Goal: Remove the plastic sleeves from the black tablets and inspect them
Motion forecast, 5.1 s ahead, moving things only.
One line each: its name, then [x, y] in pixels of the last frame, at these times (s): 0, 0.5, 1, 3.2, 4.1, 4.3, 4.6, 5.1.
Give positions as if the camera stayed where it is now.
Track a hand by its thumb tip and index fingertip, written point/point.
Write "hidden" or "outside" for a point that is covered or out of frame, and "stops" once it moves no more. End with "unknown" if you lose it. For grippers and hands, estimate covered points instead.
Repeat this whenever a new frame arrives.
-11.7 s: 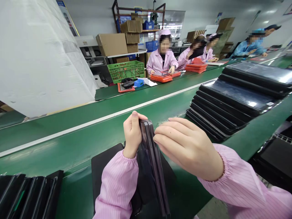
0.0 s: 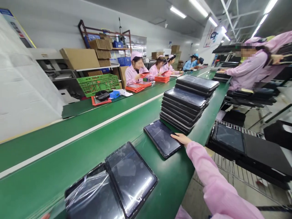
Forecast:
pair of black tablets: [162, 137] [160, 135] [147, 128] stops
black tablet with white label: hidden hidden hidden [48, 209] [106, 173] [106, 173] [111, 176] [106, 180]
clear plastic sleeve: hidden hidden hidden [48, 209] [101, 182] [117, 171] [108, 180] [79, 211]
right hand: [170, 135]/[170, 136] [152, 140]/[150, 137] [114, 158]/[117, 143] [62, 146]/[70, 132] [118, 143]/[119, 145] [129, 137]/[134, 138] [128, 148]/[129, 151] [113, 184]/[116, 191]

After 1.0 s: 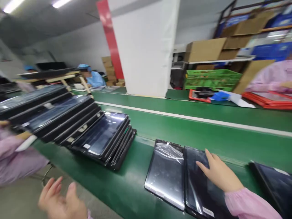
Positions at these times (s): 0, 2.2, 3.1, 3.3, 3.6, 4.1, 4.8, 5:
black tablet with white label: hidden [169, 148] [192, 164] [192, 164] [193, 170] [188, 167] [193, 174] [196, 172]
clear plastic sleeve: hidden [169, 148] [197, 168] [213, 176] [220, 178] [227, 179] [185, 169] [200, 174]
left hand: [77, 183]/[54, 182] [136, 156]/[148, 155] [182, 175]/[181, 167] [182, 175]/[179, 166] [177, 176]/[173, 166] [177, 176]/[174, 169] [180, 183]/[177, 176] [183, 188]/[180, 177]
right hand: [197, 159]/[203, 149] [194, 122]/[195, 116] [237, 157]/[236, 160] [266, 167]/[266, 174] [279, 182]/[276, 185] [291, 205]/[282, 212] [202, 126]/[197, 116] [236, 156]/[231, 141]

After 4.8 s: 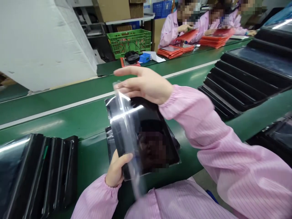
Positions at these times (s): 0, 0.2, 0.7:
clear plastic sleeve: [129, 140] [139, 137] [166, 138]
left hand: [134, 152]/[133, 146] [137, 155]/[134, 146] [139, 158]/[137, 142]
right hand: [123, 84]/[115, 74] [156, 100]/[148, 87] [185, 113]/[194, 121]

